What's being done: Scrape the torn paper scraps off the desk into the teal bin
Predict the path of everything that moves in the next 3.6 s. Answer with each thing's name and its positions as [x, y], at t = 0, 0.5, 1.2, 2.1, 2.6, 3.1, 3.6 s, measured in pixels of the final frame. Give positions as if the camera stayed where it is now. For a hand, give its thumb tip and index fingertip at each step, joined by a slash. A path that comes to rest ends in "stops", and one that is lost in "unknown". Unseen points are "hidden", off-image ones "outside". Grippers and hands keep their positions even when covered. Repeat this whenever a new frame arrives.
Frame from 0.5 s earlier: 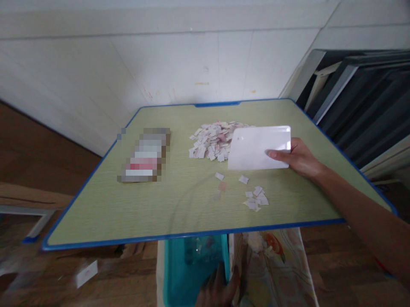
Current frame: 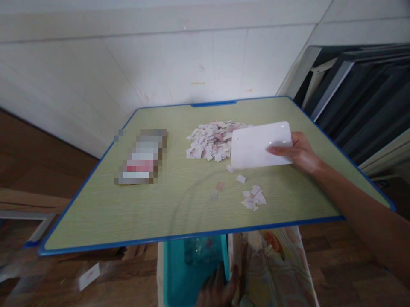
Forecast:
white plastic scraper card: [261, 146] [267, 151] [261, 142] [254, 150] [260, 140] [262, 138] [258, 140]
white paper scrap: [230, 169] [241, 186] stops
right hand: [269, 152]/[269, 148] [275, 154]/[275, 149] [269, 146]/[267, 142] [264, 158]/[261, 152] [269, 147]/[266, 143] [271, 146]/[269, 142] [267, 148]/[262, 142]

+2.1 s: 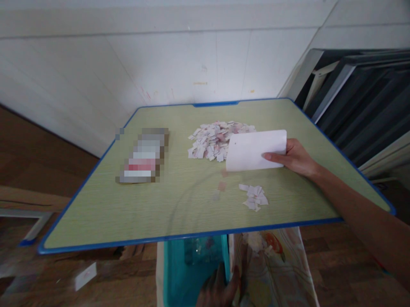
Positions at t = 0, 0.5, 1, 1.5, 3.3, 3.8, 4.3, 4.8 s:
white plastic scraper card: [256, 151] [262, 142] [264, 139] [260, 141] [261, 142] [255, 145] [254, 147] [255, 148]
right hand: [266, 159]/[263, 153] [271, 148]/[268, 144] [273, 147]/[271, 143] [269, 149]/[264, 143] [269, 150]/[266, 146] [263, 153]/[260, 148] [263, 155]/[258, 149] [266, 155]/[262, 151]

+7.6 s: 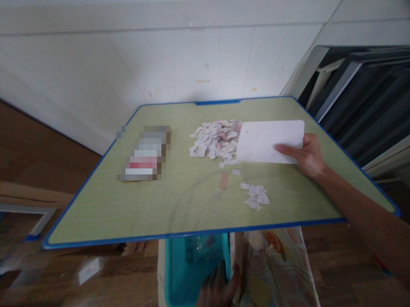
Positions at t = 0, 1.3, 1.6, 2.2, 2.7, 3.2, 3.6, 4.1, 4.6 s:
white plastic scraper card: [271, 142] [263, 147] [257, 150] [266, 145] [275, 141] [264, 147] [260, 148] [273, 142] [273, 139]
right hand: [278, 149]/[280, 147] [273, 155]/[271, 151] [268, 157]/[267, 155] [275, 153]/[275, 150] [280, 148]/[283, 145] [272, 155]/[272, 152] [268, 158]/[268, 154] [279, 151]/[279, 146] [282, 147]/[280, 141]

